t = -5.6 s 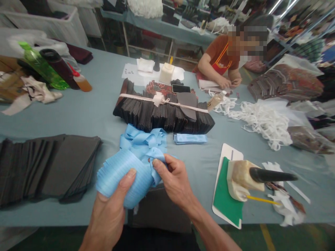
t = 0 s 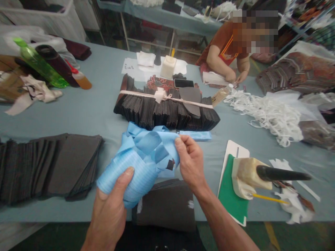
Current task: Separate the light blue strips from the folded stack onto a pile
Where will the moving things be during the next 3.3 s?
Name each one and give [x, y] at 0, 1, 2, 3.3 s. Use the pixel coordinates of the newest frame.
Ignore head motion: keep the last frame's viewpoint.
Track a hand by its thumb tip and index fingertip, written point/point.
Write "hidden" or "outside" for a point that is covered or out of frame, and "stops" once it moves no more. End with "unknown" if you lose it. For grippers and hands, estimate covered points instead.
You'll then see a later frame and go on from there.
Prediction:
folded stack of light blue strips: [126, 176] [124, 171] [127, 133] [148, 149]
light blue strip: [167, 145] [169, 126] hidden hidden
left hand: [136, 168]/[128, 157] [136, 163]/[128, 151] [122, 114]/[127, 112] [152, 144]/[155, 139]
right hand: [175, 137]/[172, 143] [167, 113]/[170, 124] [172, 102]/[163, 118] [181, 101]/[174, 126]

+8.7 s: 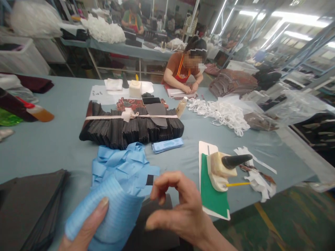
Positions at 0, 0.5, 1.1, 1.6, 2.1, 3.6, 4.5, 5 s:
folded stack of light blue strips: hidden [103, 215] [102, 221] [109, 212] [90, 209] [95, 213] [96, 206] [102, 209]
right hand: [135, 237]/[155, 196] [107, 224]/[128, 204] [114, 193]/[132, 210] [122, 187]/[132, 208] [129, 162]/[132, 176] [103, 185]/[120, 201] [109, 185]/[118, 195] [108, 183]/[116, 202]

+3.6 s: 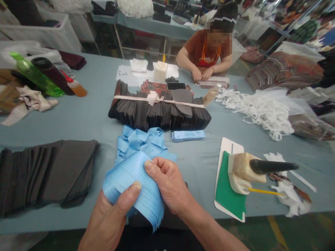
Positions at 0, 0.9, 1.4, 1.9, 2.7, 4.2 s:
folded stack of light blue strips: [132, 183] [133, 177] [137, 181] [126, 175] [137, 180] [135, 183]
right hand: [144, 160]/[152, 178] [146, 161]/[150, 172] [146, 160]/[147, 178] [140, 174]/[148, 182] [151, 160]/[158, 181] [150, 163]/[160, 182]

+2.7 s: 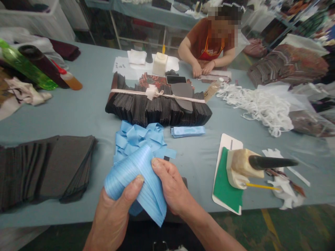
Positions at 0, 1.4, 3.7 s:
folded stack of light blue strips: [135, 178] [133, 180] [117, 178]
right hand: [150, 157]/[157, 178] [149, 160]/[159, 179] [125, 180]/[131, 169]

